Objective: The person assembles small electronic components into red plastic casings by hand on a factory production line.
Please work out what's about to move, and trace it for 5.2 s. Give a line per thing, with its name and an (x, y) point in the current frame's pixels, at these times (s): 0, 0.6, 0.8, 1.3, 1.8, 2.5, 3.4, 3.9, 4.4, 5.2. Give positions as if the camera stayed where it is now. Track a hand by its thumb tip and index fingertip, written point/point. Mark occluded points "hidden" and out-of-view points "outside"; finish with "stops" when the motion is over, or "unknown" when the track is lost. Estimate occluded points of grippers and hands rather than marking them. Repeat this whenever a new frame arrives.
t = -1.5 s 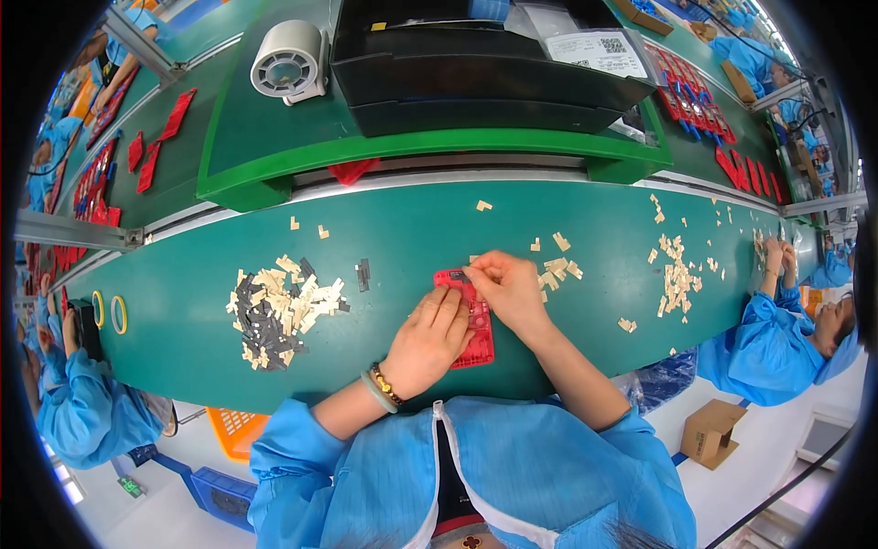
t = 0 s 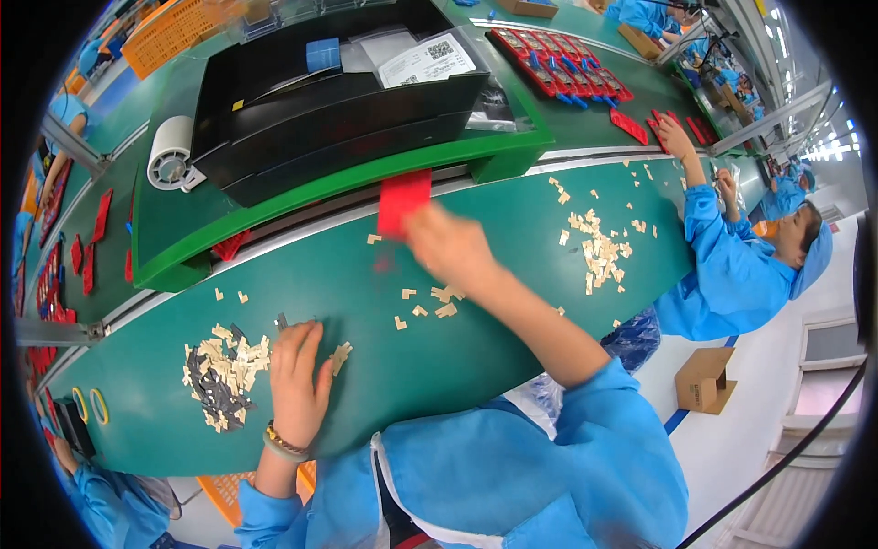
red plastic casing: (628, 126) (612, 117) (636, 128) (613, 157) (375, 349) (349, 364) (370, 349) stops
small black adhesive piece: hidden hidden hidden hidden hidden hidden (338, 322) (353, 341) hidden hidden
left hand: (327, 365)/(315, 324) (343, 378)/(337, 347) (354, 372)/(348, 347) (348, 344)/(337, 337) (354, 353)/(347, 348) (327, 347)/(327, 344) (336, 335)/(340, 330) (351, 350)/(358, 342) (375, 385)/(368, 375) (357, 352)/(361, 341)
right hand: (423, 239)/(412, 219) (610, 153)/(611, 128) (638, 142)/(636, 122) (621, 163)/(616, 144) (418, 341)/(402, 315) (333, 337)/(318, 328) (401, 364)/(387, 345) (362, 338)/(350, 329) (436, 296)/(437, 283) (399, 342)/(396, 329)

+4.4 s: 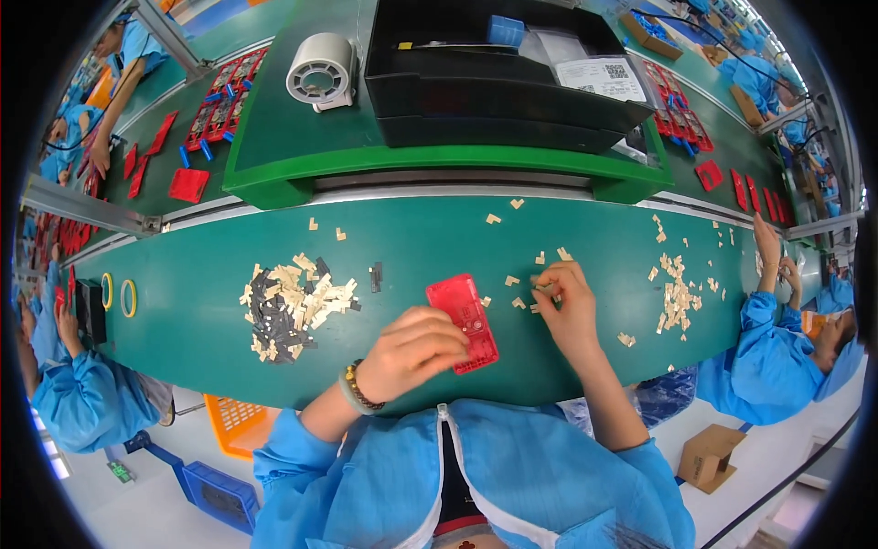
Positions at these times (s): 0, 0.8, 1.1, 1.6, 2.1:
left hand: (460, 360)/(460, 348) (448, 323)/(460, 314) (445, 325)/(448, 299) (458, 340)/(458, 316) (457, 328)/(461, 303)
right hand: (535, 293)/(541, 281) (491, 326)/(494, 312) (466, 279)/(470, 280) (455, 282)/(458, 286) (468, 303)/(472, 289)

